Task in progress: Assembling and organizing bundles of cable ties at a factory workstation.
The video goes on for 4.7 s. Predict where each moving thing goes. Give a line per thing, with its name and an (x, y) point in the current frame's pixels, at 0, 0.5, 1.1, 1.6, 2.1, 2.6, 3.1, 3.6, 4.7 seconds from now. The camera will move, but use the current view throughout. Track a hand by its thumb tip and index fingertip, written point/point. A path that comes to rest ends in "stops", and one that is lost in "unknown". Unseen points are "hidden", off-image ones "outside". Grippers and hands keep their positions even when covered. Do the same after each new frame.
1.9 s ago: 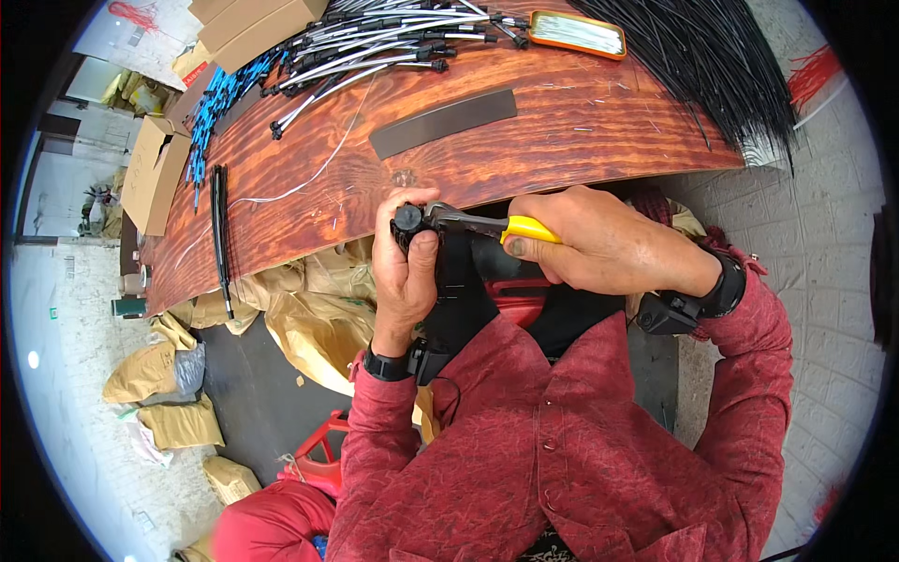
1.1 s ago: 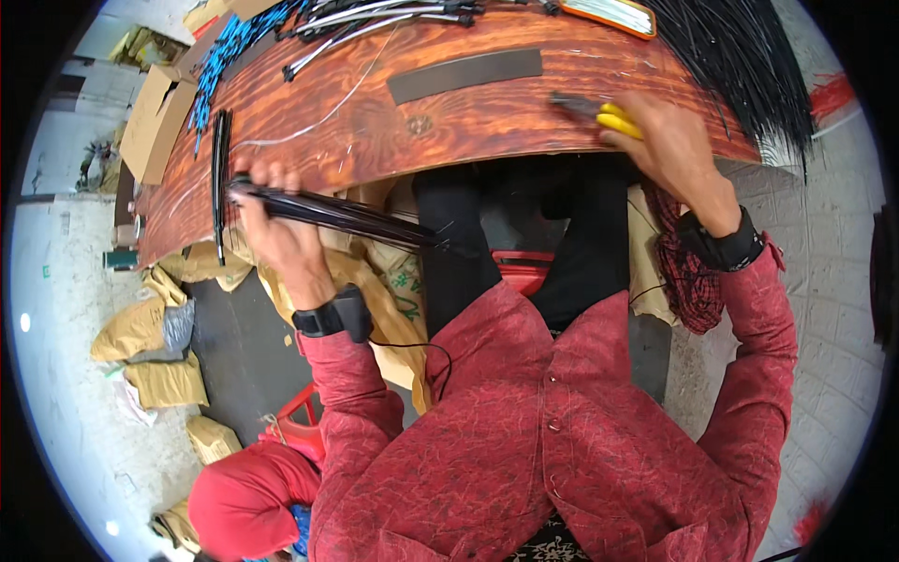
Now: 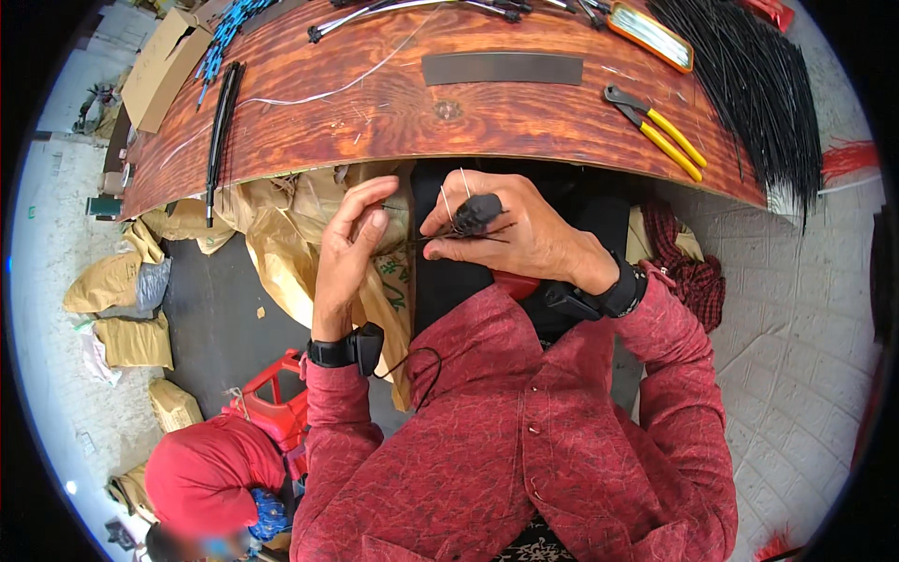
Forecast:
black umbrella frame with thin ribs: (466, 225) (403, 192) (383, 186) (389, 202) (402, 180) (382, 197) (374, 202) (379, 189) (378, 197)
left hand: (389, 218)/(389, 190) (407, 211)/(395, 181) (384, 208)/(376, 174) (389, 215)/(383, 188) (405, 194)/(385, 188) (383, 196)/(380, 190) (363, 208)/(376, 196) (348, 193)/(365, 192) (348, 195)/(369, 192)
right hand: (441, 250)/(442, 227) (404, 229)/(417, 191) (419, 178)/(423, 179) (410, 222)/(417, 196) (416, 209)/(423, 188) (403, 225)/(410, 206) (393, 219)/(401, 197) stops

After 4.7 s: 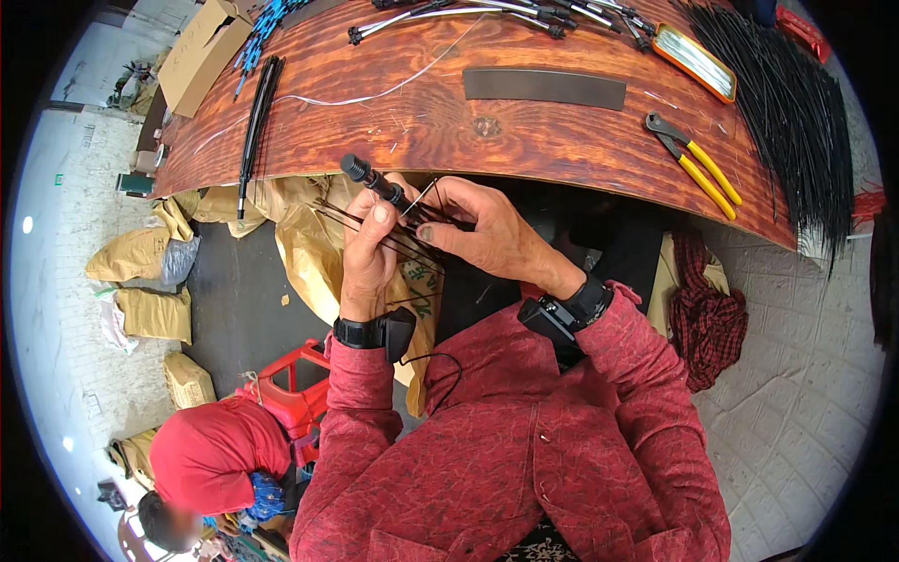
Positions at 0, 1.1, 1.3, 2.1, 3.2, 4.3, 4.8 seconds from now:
left hand: (380, 208)/(402, 205) (370, 192)/(381, 157) (370, 193)/(378, 157) (385, 206)/(384, 170) (382, 219)/(377, 190) (409, 222)/(388, 186) (411, 217)/(388, 185)
right hand: (426, 234)/(432, 216) (430, 218)/(433, 205) (432, 219)/(435, 201) (430, 229)/(437, 211) (432, 237)/(441, 211) (438, 220)/(443, 207) (441, 214)/(441, 204)

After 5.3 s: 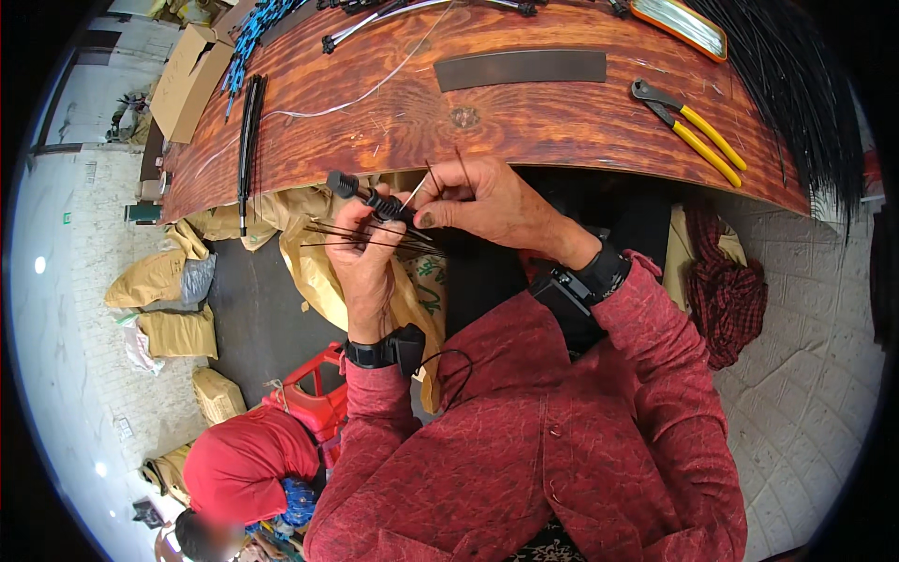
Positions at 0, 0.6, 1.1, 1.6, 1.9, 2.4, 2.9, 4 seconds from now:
black umbrella frame with thin ribs: (400, 218) (389, 229) (392, 231) (370, 241) (374, 241) (391, 231) (434, 198) (443, 187)
left hand: (397, 225)/(373, 197) (380, 239)/(367, 208) (383, 242)/(371, 206) (364, 257)/(350, 219) (365, 252)/(352, 216) (388, 247)/(376, 205) (436, 213)/(414, 174) (439, 198)/(433, 160)
right hand: (423, 222)/(419, 213) (405, 230)/(415, 226) (411, 231)/(414, 225) (397, 245)/(400, 241) (400, 242)/(404, 238) (413, 229)/(418, 223) (447, 205)/(449, 186) (458, 195)/(460, 176)

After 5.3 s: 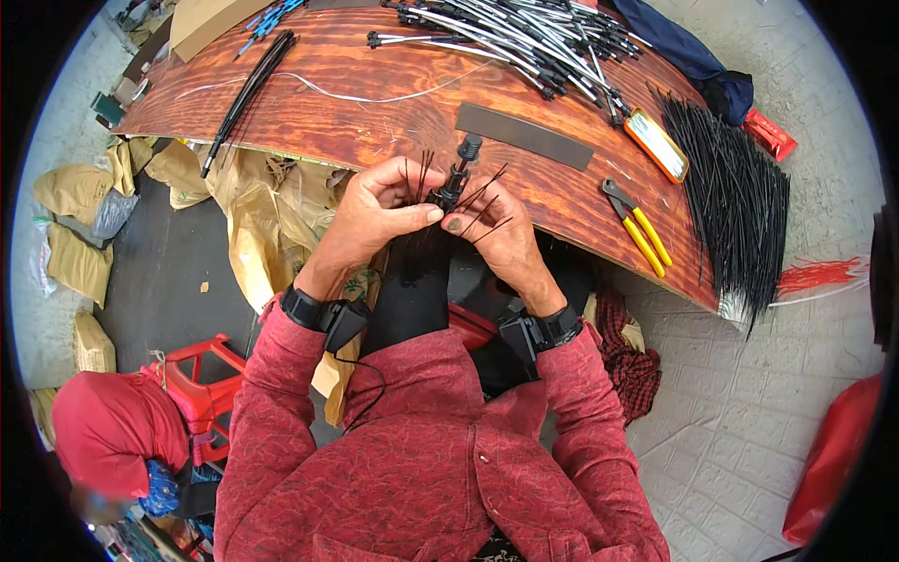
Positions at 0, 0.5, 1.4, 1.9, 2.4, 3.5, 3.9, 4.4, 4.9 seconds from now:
black umbrella frame with thin ribs: (440, 209) (428, 201) (428, 205) (425, 208) (433, 207) (396, 217) stops
left hand: (432, 212)/(435, 180) (431, 207)/(429, 167) (419, 215)/(421, 179) (413, 211)/(418, 181) (408, 217)/(413, 147) (382, 212)/(393, 194) (393, 212)/(405, 183) stops
right hand: (444, 223)/(451, 199) (449, 215)/(438, 193) (435, 220)/(425, 200) (432, 225)/(422, 205) (440, 211)/(418, 194) (456, 204)/(435, 193) (416, 239)/(437, 230) (416, 236)/(433, 231) (417, 234)/(420, 225)

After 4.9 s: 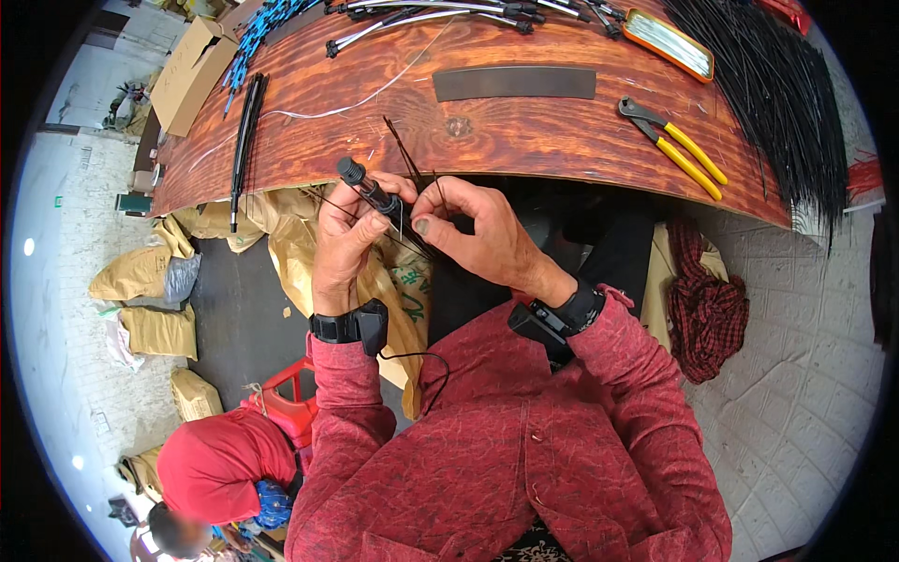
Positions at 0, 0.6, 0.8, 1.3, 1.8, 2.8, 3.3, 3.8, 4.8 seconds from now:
black umbrella frame with thin ribs: (399, 215) (402, 217) (402, 217) (400, 217) (401, 217) (389, 231) (384, 228) (387, 227) (397, 234)
left hand: (386, 221)/(394, 186) (391, 225)/(388, 192) (389, 228)/(391, 191) (384, 223)/(394, 188) (388, 226)/(393, 192) (368, 240)/(381, 208) (363, 236)/(374, 204) (369, 238)/(377, 203) (383, 244)/(386, 210)
right hand: (421, 228)/(426, 217) (425, 216)/(428, 214) (426, 214)/(433, 206) (432, 216)/(437, 207) (432, 213)/(448, 210) (435, 210)/(442, 193) (443, 221)/(454, 212) (429, 238)/(437, 223) (427, 235)/(437, 221)

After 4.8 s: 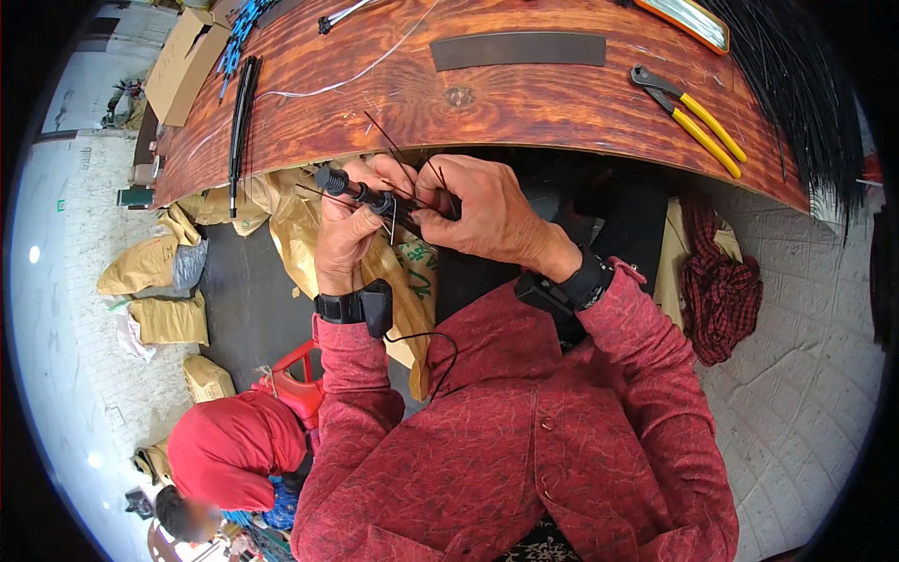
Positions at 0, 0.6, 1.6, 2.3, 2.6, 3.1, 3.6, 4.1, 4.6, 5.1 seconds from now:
black umbrella frame with thin ribs: (396, 211) (393, 208) (397, 200) (398, 190) (395, 191) (394, 188) (401, 177) (410, 190) (425, 169) (436, 155)
left hand: (380, 221)/(383, 185) (381, 221)/(379, 184) (386, 211)/(374, 168) (387, 198)/(381, 157) (388, 199)/(380, 169) (400, 202)/(379, 166) (406, 188)/(381, 151) (409, 205)/(402, 167) (413, 175)/(414, 150) (430, 169)/(449, 117)
right hand: (429, 210)/(439, 195) (421, 212)/(436, 194) (426, 206)/(427, 198) (433, 200)/(439, 189) (432, 198)/(442, 188) (422, 199)/(433, 189) (421, 187)/(435, 178) (418, 222)/(403, 172) (411, 233)/(405, 207) (419, 228)/(418, 217)

